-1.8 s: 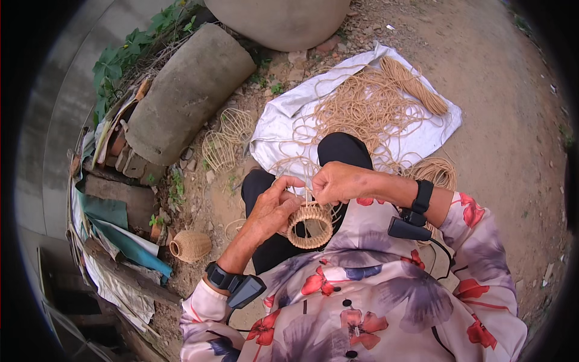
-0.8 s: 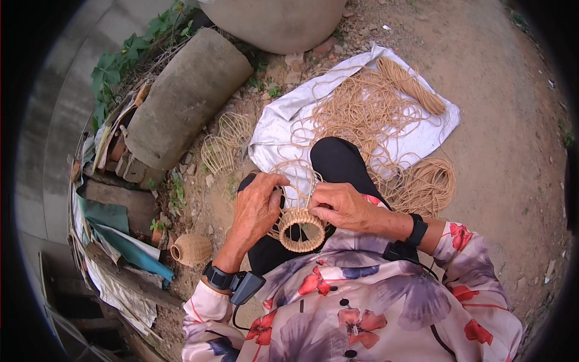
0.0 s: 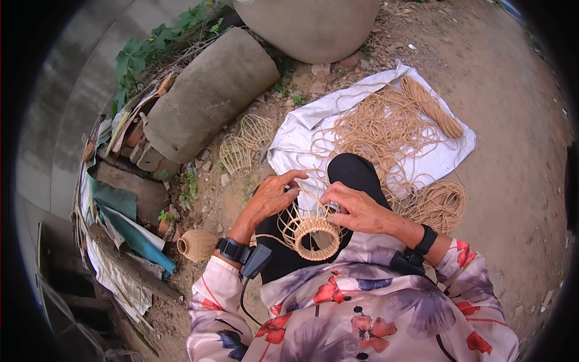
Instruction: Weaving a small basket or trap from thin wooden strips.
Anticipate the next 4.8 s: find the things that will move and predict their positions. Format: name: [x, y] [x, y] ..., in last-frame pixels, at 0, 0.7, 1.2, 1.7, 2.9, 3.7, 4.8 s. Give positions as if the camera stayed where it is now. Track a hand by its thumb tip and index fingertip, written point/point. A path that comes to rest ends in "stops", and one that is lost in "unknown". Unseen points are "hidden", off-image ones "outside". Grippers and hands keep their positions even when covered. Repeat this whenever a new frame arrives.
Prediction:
partly woven basket with open ribs: [314, 222] [316, 222] [315, 217] [316, 217] [324, 191] [312, 196] [312, 203]
long tan weaving strand: [270, 237] [294, 224] [304, 217] [305, 216] [291, 231] [289, 224] [277, 253]
left hand: [295, 193]/[301, 180] [286, 227]/[285, 224] [297, 211]/[296, 209] [296, 211]/[294, 210] [296, 232]/[289, 221] [288, 231]/[285, 232] [277, 236]/[265, 215]
right hand: [328, 222]/[324, 205] [331, 220]/[332, 212] [337, 228]/[342, 218] [335, 211]/[328, 195] [330, 157]/[328, 158] [321, 162]/[317, 169] [321, 170]/[322, 171]

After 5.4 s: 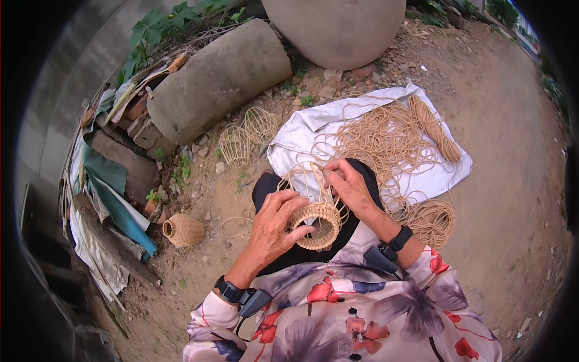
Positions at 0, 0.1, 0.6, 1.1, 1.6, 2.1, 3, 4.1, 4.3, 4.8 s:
partly woven basket with open ribs: [313, 209] [313, 209] [312, 216] [313, 223] [311, 215] [311, 215] [313, 217] [319, 205] [315, 207] [314, 215]
long tan weaving strand: [237, 223] [238, 222] [279, 246] [284, 243] [278, 242] [279, 245] [292, 218] [268, 217] [255, 214] [265, 212]
left hand: [312, 228]/[304, 203] [307, 234]/[301, 208] [325, 184]/[321, 181] [322, 191]/[330, 171] [286, 194]/[292, 189] [282, 195]/[283, 185] [298, 218]/[296, 217] [280, 233]/[277, 230] [284, 215]/[284, 214] [298, 225]/[291, 219]
right hand: [327, 176]/[327, 174] [340, 174]/[344, 165] [329, 202]/[329, 195] [334, 212]/[330, 208] [328, 198]/[330, 196] [323, 202]/[332, 194] [315, 177]/[311, 176] [335, 164]/[330, 165] [334, 170]/[328, 168] [326, 179]/[320, 176]

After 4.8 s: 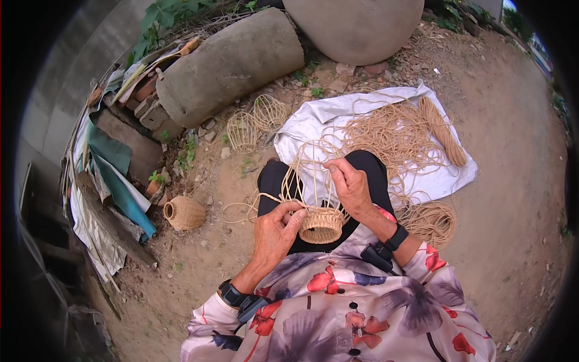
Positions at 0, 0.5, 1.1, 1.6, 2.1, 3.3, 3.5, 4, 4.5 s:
long tan weaving strand: [270, 197] [254, 201] [265, 195] [266, 195] [266, 194] [256, 195] [260, 195] [264, 193] [281, 199]
left hand: [302, 212]/[295, 206] [310, 189]/[303, 182] [324, 190]/[326, 173] [317, 186]/[321, 159] [314, 205]/[324, 189] [303, 185]/[303, 183] [308, 191]/[306, 183] [299, 204]/[295, 193] [275, 213]/[273, 192]
right hand: [333, 169]/[328, 165] [332, 167]/[327, 164] [332, 170]/[327, 166] [330, 169]/[326, 165] [333, 163]/[329, 163] [322, 173]/[321, 169] [323, 172]/[321, 169] [337, 164]/[335, 158] [320, 162]/[320, 145]

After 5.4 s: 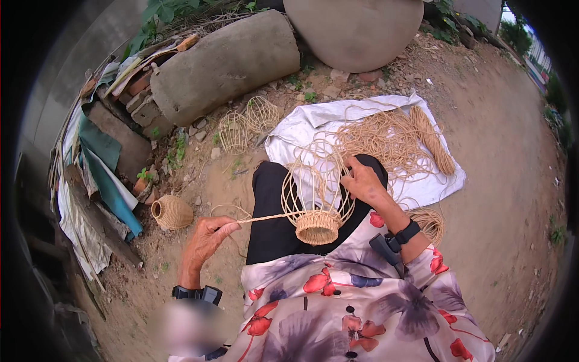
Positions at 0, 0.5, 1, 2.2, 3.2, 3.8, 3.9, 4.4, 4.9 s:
long tan weaving strand: [261, 218] [253, 216] [257, 215] [261, 209] [267, 170] [301, 202] [293, 197] [262, 174] [264, 165]
left hand: [237, 227]/[236, 225] [321, 200]/[315, 192] [314, 200]/[315, 183] [282, 209]/[286, 213] [315, 196]/[315, 180] [294, 203]/[300, 204] [289, 206]/[294, 213] [298, 179]/[303, 178] [296, 202]/[294, 189]
right hand: [344, 179]/[346, 166] [338, 179]/[345, 171] [338, 178]/[345, 171] [345, 175]/[345, 171] [324, 178]/[329, 167] [340, 185]/[335, 179] [339, 186]/[334, 181] [333, 187]/[329, 182] [338, 182]/[333, 166]

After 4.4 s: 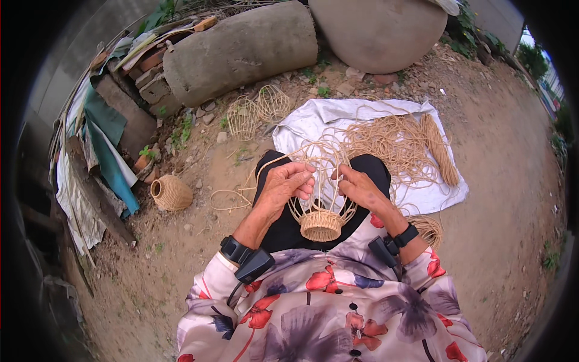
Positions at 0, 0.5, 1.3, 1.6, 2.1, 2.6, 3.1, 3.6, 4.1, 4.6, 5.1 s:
long tan weaving strand: [271, 163] [275, 153] [278, 157] [279, 157] [271, 150] [290, 152] [258, 163] [275, 151] [253, 175] [274, 155] [224, 208]
left hand: [309, 172]/[313, 172] [304, 194]/[303, 181] [287, 192]/[294, 188] [292, 187]/[294, 183] [295, 189]/[295, 159] [316, 178]/[313, 176] [231, 176]/[227, 171] [300, 189]/[299, 183] [236, 182]/[234, 170] [260, 160]/[259, 159] [140, 260]/[144, 265]
right hand: [341, 184]/[338, 179] [347, 179]/[344, 163] [350, 187]/[355, 173] [338, 194]/[348, 160] [337, 194]/[346, 166] [362, 184]/[364, 171] [357, 190]/[362, 171] [352, 180]/[355, 162] [354, 182]/[354, 167] stops

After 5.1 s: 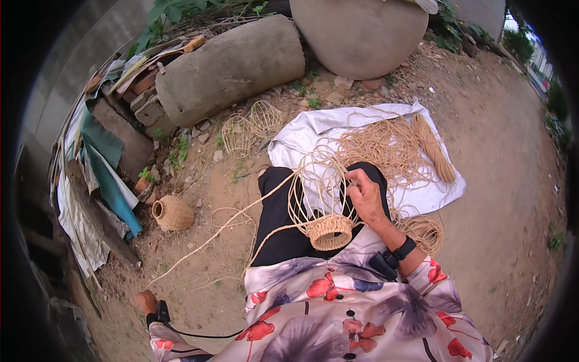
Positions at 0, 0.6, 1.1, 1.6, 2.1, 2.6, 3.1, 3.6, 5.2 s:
partly woven basket with open ribs: [323, 203] [318, 203] [320, 203] [320, 182] [319, 181] [320, 182] [318, 178] [318, 178] [319, 185]
long tan weaving strand: [226, 224] [242, 197] [191, 203] [234, 223] [348, 187] [344, 201] [281, 221] [339, 187] [275, 191]
left hand: [146, 279]/[150, 283] [296, 171]/[293, 169] [182, 234]/[179, 235] [215, 217]/[215, 211] [321, 172]/[318, 165] [317, 174]/[321, 161] [286, 180]/[287, 181] [302, 172]/[307, 165] [234, 172]/[223, 168]
right hand: [352, 187]/[348, 178] [347, 184]/[349, 176] [324, 181]/[329, 163] [341, 162]/[346, 150] [337, 164]/[343, 153] [338, 165]/[343, 154] [342, 164]/[346, 157] [347, 160]/[352, 156] [332, 171]/[335, 145]

